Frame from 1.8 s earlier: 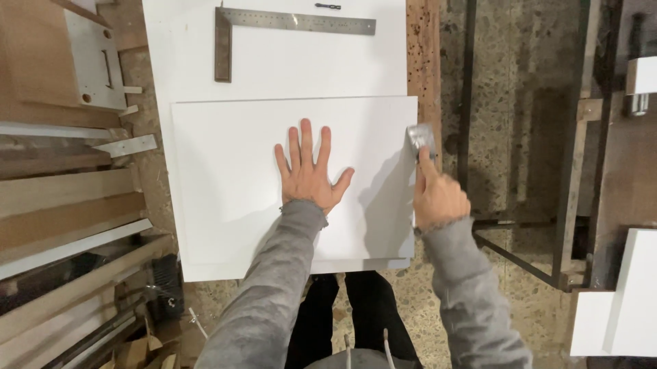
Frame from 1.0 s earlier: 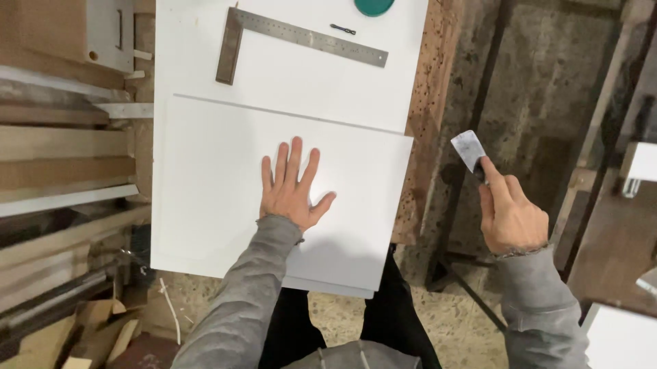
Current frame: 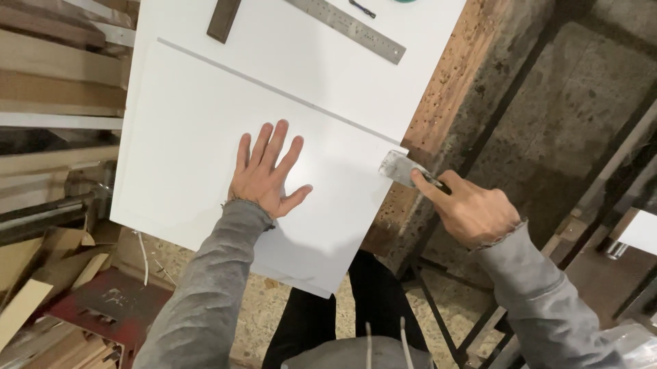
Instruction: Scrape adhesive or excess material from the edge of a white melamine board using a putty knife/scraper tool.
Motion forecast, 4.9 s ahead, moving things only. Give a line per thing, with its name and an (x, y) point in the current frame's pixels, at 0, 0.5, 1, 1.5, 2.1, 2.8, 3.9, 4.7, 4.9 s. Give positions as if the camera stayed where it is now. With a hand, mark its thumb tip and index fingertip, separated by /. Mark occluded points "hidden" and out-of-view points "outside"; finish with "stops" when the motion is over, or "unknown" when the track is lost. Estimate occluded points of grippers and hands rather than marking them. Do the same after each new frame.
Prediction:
metal putty knife: (419, 176) (410, 165) (401, 208) (425, 134) (419, 134) (416, 128) (442, 132) (413, 268) (375, 317)
right hand: (444, 193)/(423, 169) (430, 184)/(413, 162) (402, 216)/(415, 182) (407, 148)/(407, 147) (409, 149)/(409, 147) (408, 144)/(417, 153) (424, 145)/(422, 141) (407, 279)/(424, 254) (364, 327)/(384, 305)

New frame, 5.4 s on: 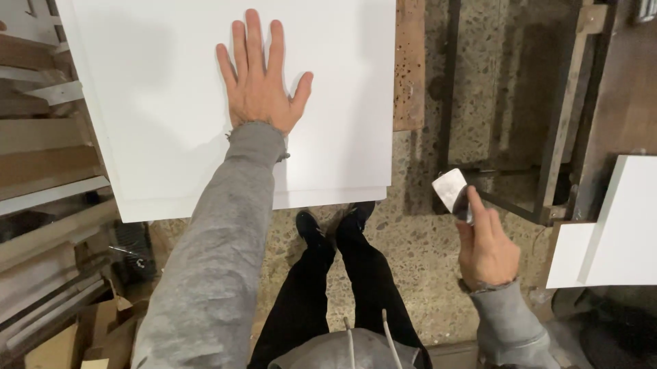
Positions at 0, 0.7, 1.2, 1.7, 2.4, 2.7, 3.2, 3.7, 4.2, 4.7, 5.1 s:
metal putty knife: (462, 205) (429, 46) (427, 27) (441, 39) (477, 14) outside (427, 20) (421, 40) (412, 49) (409, 55) (412, 55)
left hand: (307, 75)/(273, 23) (294, 73)/(253, 32) (305, 96)/(262, 74) (338, 88)/(304, 76) (404, 176)/(414, 172) (370, 170)/(337, 160) (354, 156)/(315, 146) (350, 158)/(314, 147) (346, 167)/(313, 145) stops
right hand: (459, 221)/(472, 188) (471, 31)/(422, 30) outside/(413, 20) (473, 4)/(426, 26) (505, 13)/(467, 4) outside (441, 12)/(411, 35) (433, 17)/(407, 52) (428, 11)/(402, 52) (427, 11)/(398, 59) (424, 16)/(398, 66)

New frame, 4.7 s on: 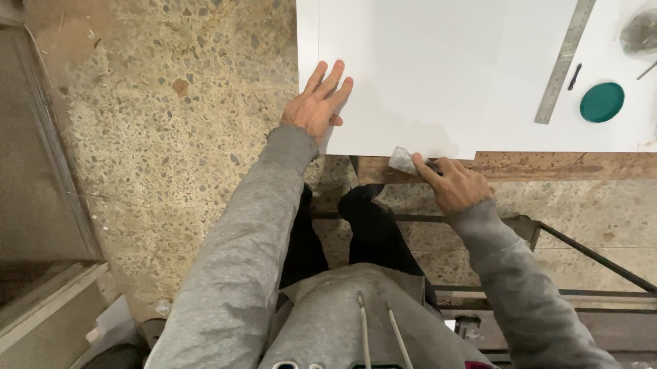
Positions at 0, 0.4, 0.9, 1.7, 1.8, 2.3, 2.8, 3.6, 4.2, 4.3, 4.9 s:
metal putty knife: (419, 165) (420, 166) (399, 164) (390, 164) (372, 162) (373, 164) (365, 162) (344, 161) (346, 161) (362, 166) (366, 168)
left hand: (324, 113)/(352, 82) (323, 113)/(351, 81) (327, 114)/(351, 80) (320, 110)/(349, 82) (321, 108)/(348, 81) (317, 105)/(347, 80) (320, 110)/(346, 81) (318, 106)/(346, 79) (315, 106)/(345, 80) (314, 102)/(347, 80) (318, 107)/(347, 82)
right hand: (447, 177)/(418, 156) (445, 174)/(415, 155) (428, 172)/(400, 154) (411, 176)/(381, 154) (403, 173)/(373, 153) (393, 172)/(364, 153) (385, 172)/(357, 152) (367, 170)/(342, 151) (371, 172)/(347, 151) (381, 173)/(357, 155) (372, 178)/(363, 154)

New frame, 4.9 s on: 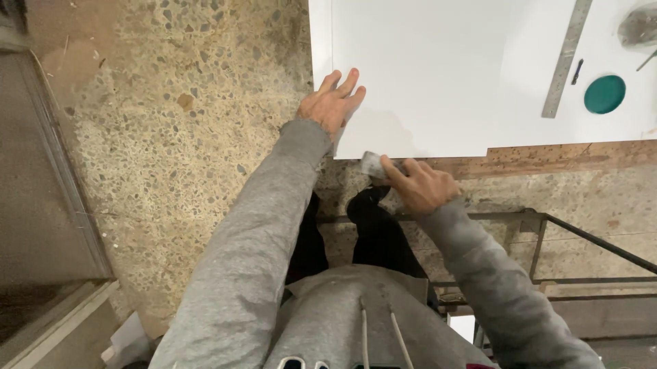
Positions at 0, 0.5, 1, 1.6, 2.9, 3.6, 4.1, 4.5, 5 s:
metal putty knife: (387, 169) (379, 166) (412, 164) (432, 169) (471, 178) (498, 177) (502, 172) (500, 164) (502, 115)
left hand: (335, 113)/(362, 88) (335, 115)/(362, 88) (331, 116)/(361, 88) (334, 118)/(361, 88) (386, 138)/(385, 96) (407, 138)/(390, 92) (407, 138)/(391, 92) (407, 139)/(390, 92) (409, 151)/(390, 93)
right hand: (393, 178)/(383, 155) (389, 177)/(375, 155) (427, 172)/(411, 154) (449, 183)/(430, 159) (482, 188)/(484, 161) (497, 186)/(509, 161) (499, 180)/(512, 155) (497, 174)/(510, 150) (502, 120)/(514, 97)

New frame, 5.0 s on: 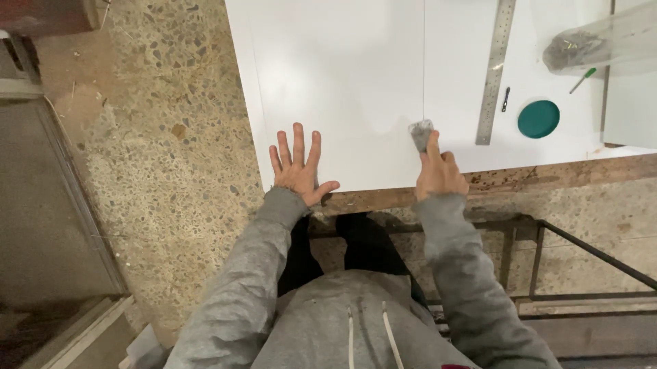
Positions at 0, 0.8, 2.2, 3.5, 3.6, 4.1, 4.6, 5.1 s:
metal putty knife: (426, 147) (426, 157) (344, 133) (273, 206) (271, 209) (270, 205) (267, 199) (270, 184)
left hand: (340, 185)/(315, 134) (338, 185)/(315, 134) (330, 192)/(316, 141) (264, 120)/(246, 86) stops
right hand: (425, 153)/(437, 129) (423, 164)/(436, 142) (343, 145)/(353, 113) (270, 221)/(280, 200) (269, 222)/(280, 201) (266, 219)/(275, 198) (263, 212)/(273, 190) (263, 199)/(273, 177)

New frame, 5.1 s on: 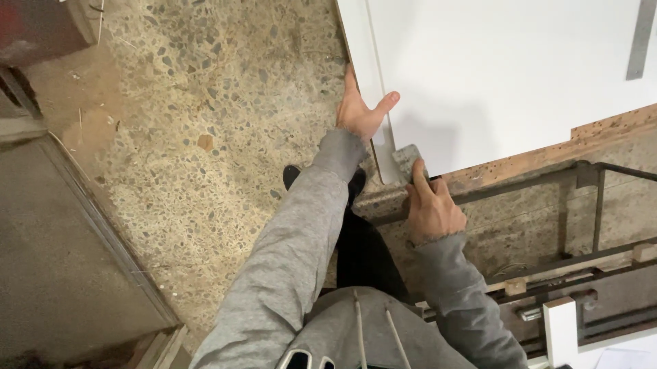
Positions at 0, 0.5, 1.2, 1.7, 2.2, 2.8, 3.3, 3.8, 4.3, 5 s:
metal putty knife: (414, 171) (413, 165) (412, 152) (400, 159) (400, 130) (392, 122) (397, 72) (388, 81) (375, 74) (374, 55)
left hand: (395, 96)/(358, 59) (320, 128)/(293, 116) (330, 210)/(316, 188) (408, 176)/(373, 141) (407, 172)/(377, 143) (412, 178)/(376, 143) (409, 177)/(375, 144) (407, 180)/(374, 143) (405, 161)/(368, 125) (383, 88)/(354, 63)
right hand: (408, 190)/(416, 162) (406, 183)/(415, 157) (408, 168)/(417, 142) (400, 175)/(407, 148) (398, 149)/(406, 121) (390, 139)/(399, 111) (390, 95)/(400, 66) (385, 92)/(393, 63) (378, 82)/(384, 51) (376, 62)/(384, 31)

